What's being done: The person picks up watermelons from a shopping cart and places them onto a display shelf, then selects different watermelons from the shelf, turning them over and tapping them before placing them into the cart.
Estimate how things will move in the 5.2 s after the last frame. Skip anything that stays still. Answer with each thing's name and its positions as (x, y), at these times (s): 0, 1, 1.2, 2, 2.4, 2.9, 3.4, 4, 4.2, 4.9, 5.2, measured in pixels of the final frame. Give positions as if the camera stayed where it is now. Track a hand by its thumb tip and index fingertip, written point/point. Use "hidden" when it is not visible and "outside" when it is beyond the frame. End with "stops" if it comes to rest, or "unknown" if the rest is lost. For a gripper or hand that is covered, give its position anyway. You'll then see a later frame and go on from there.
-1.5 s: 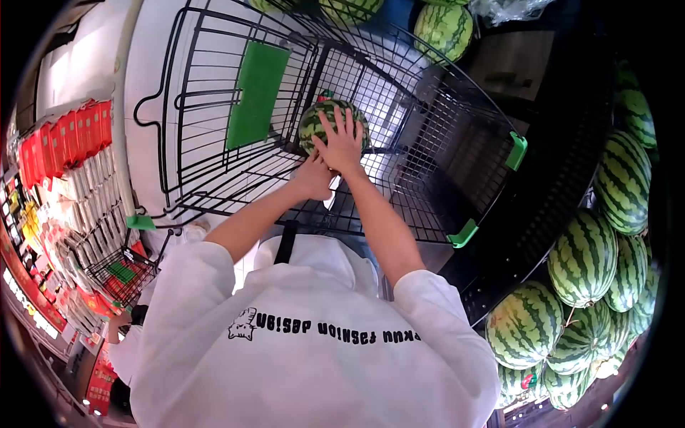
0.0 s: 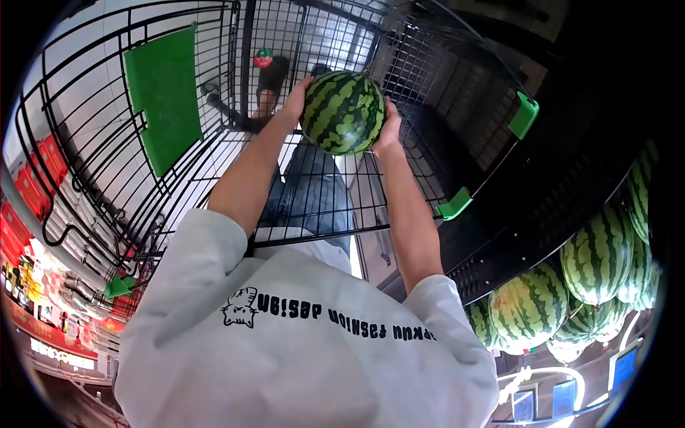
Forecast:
striped watermelon with stem: (342, 112) (354, 319) (387, 373) (454, 407) (472, 393) (513, 370) (524, 345) stops
left hand: (310, 76)/(326, 85) (273, 321)/(315, 312) (329, 386)/(369, 379) (471, 419)/(479, 408) (496, 399)/(490, 395) (530, 373)/(523, 373) (543, 347)/(535, 345) (538, 359)/(527, 355) (542, 353)/(532, 350) (543, 354)/(534, 347) (536, 361)/(535, 345)
right hand: (388, 98)/(367, 96) (444, 317)/(417, 309) (455, 374)/(436, 374) (464, 406)/(468, 404) (474, 398)/(480, 395) (510, 376)/(515, 371) (520, 355)/(526, 348) stops

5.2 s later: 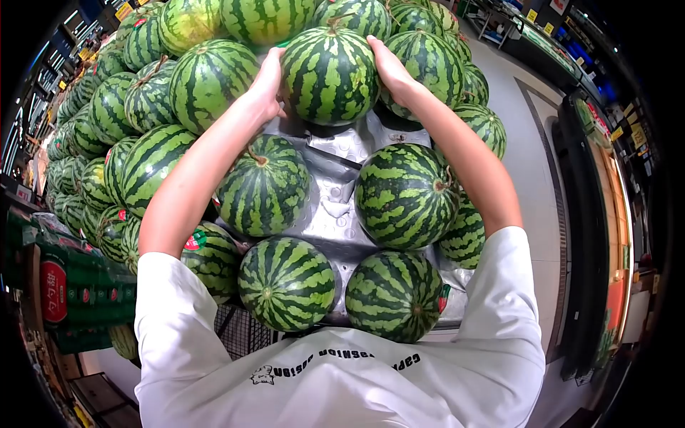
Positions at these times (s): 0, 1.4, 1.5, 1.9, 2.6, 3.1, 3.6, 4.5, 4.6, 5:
striped watermelon with stem: (330, 76) (326, 78) (326, 77) (327, 72) (327, 73) (328, 73) (315, 81) stops
wire shopping cart with green trim: (241, 328) (241, 328) (241, 328) (241, 328) (241, 328) (241, 328) (241, 328) (241, 328) (241, 328) (219, 370)
left hand: (290, 45)/(305, 66) (291, 49)/(273, 77) (303, 46)/(302, 73) (295, 47)/(302, 66) (296, 51)/(297, 74) (291, 48)/(290, 68) (199, 102)/(226, 101) outside/(134, 420) outside outside
right hand: (370, 38)/(365, 47) (357, 53)/(378, 52) (353, 57)/(377, 54) (346, 60)/(370, 47) (350, 65)/(379, 50) (355, 67)/(387, 47) (351, 50)/(344, 45) (152, 405)/(153, 400) (177, 412)/(178, 409) (265, 420)/(256, 414)

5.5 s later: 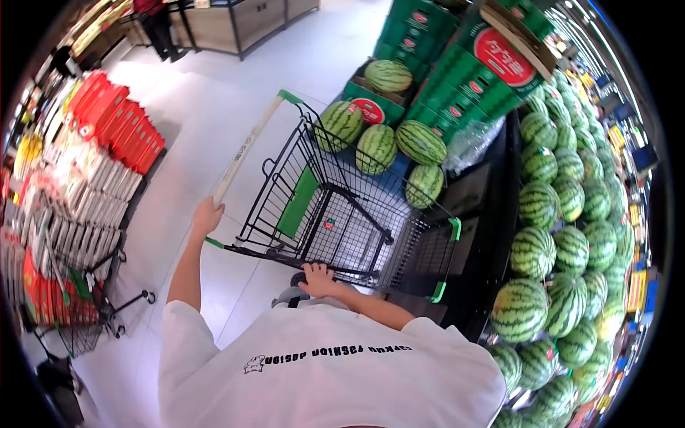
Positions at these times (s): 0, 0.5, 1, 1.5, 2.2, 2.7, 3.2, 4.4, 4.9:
wire shopping cart with green trim: (340, 209) (304, 223) (254, 243) (211, 274) (182, 336) (175, 366) (180, 389) outside outside
left hand: (222, 205)/(214, 205) (198, 274)/(191, 279) (190, 342)/(191, 347) (202, 398)/(209, 403) (245, 404)/(248, 404) outside outside outside outside
right hand: (300, 286)/(304, 267) (303, 303)/(297, 300) (292, 306)/(282, 315) (260, 325)/(255, 328) (225, 382)/(220, 387) (242, 396)/(227, 388) (221, 376)/(213, 370) (177, 392)/(171, 390) (170, 411)/(168, 409)

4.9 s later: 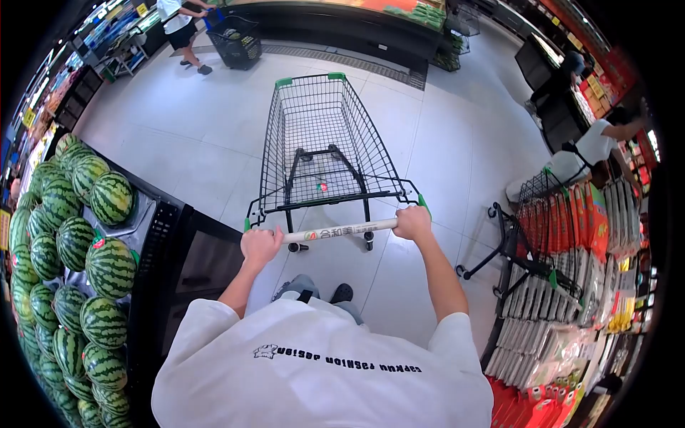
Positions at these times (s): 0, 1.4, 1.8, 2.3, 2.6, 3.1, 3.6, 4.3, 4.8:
wire shopping cart with green trim: (326, 155) (193, 103) (182, 94) (175, 82) (181, 88) (193, 102) (187, 102) (180, 93) (170, 91)
left hand: (278, 228)/(268, 240) (197, 147)/(196, 161) (192, 130)/(194, 144) (202, 114)/(204, 125) (227, 99)/(222, 104) (202, 131)/(196, 130) (185, 154)/(175, 148) (179, 135)/(179, 134) (176, 136)/(171, 136)
right hand: (399, 226)/(404, 224) (275, 97)/(279, 95) (255, 79)/(257, 78) (239, 82)/(240, 60) (231, 85)/(244, 80) (263, 68)/(266, 56) (212, 126)/(218, 114) (215, 108)/(215, 101) (185, 125)/(189, 124)

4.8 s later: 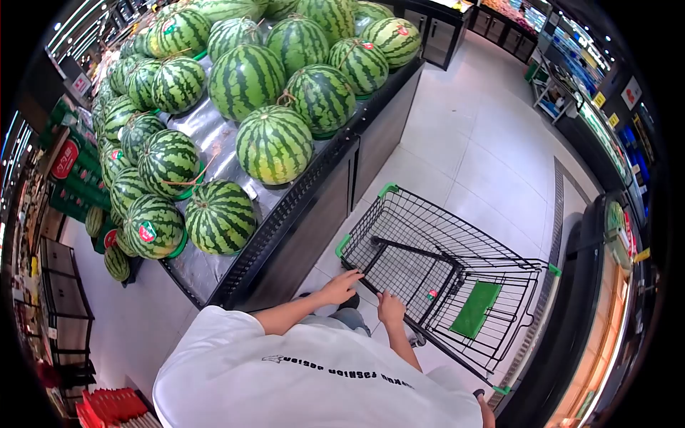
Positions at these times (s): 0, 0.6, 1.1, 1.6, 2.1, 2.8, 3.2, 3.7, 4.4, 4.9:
wire shopping cart with green trim: (441, 278) (440, 259) (454, 258) stops
striped watermelon with long forked stem: (219, 217) (219, 217) (220, 219) (223, 219) (197, 217) (203, 233) (215, 228) (227, 221) (230, 222) (239, 223)
left hand: (354, 290)/(362, 275) (195, 238)/(188, 233) (191, 237)/(203, 229) (188, 231)/(199, 220) (165, 250)/(165, 219) (189, 281)/(182, 252) (185, 258)/(183, 227) (195, 209)/(218, 196) (186, 216)/(201, 207) (196, 209)/(213, 204)
right hand: (380, 295)/(387, 295) (388, 293)/(395, 296) (237, 197)/(239, 187) (240, 181)/(234, 190) (233, 168)/(212, 163) (231, 188)/(203, 185) (252, 184)/(231, 167) (230, 200)/(249, 174) (255, 179)/(246, 182) (272, 187)/(258, 194)

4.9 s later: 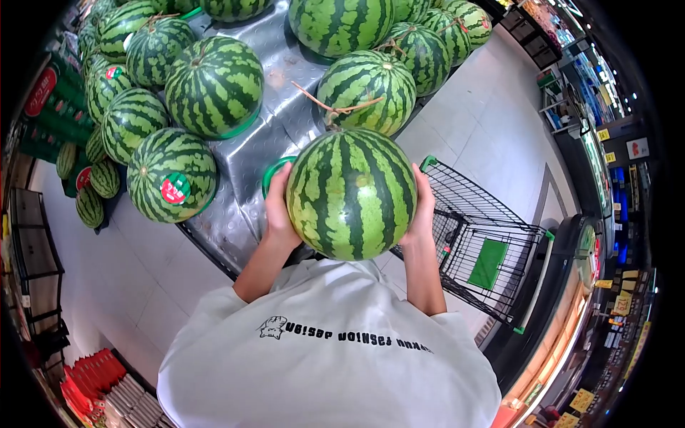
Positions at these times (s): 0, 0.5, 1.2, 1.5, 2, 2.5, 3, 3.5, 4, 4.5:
wire shopping cart with green trim: (478, 238) (478, 238) (478, 238) (478, 238) (478, 238) (478, 238) (478, 238) (478, 238) (468, 236) (447, 241)
striped watermelon with long forked stem: (351, 194) (390, 226) (417, 243) (418, 262) (413, 267) (419, 252) (429, 242) (436, 244) stops
left hand: (285, 165)/(315, 161) (365, 198)/(363, 160) (443, 199)/(450, 208) (442, 223)/(440, 232) (435, 238)/(434, 250) (447, 224)/(438, 231) (458, 223)/(452, 229) (423, 237)/(417, 233) (391, 245)/(383, 244) (382, 237)/(372, 239)
right hand: (418, 165)/(389, 163) (422, 204)/(401, 195) (490, 234)/(474, 218) (477, 249)/(466, 243) (464, 254)/(452, 254) (461, 252)/(452, 248) (462, 251)/(455, 246) (455, 261)/(446, 262) (440, 286)/(434, 287) (433, 283)/(430, 280)

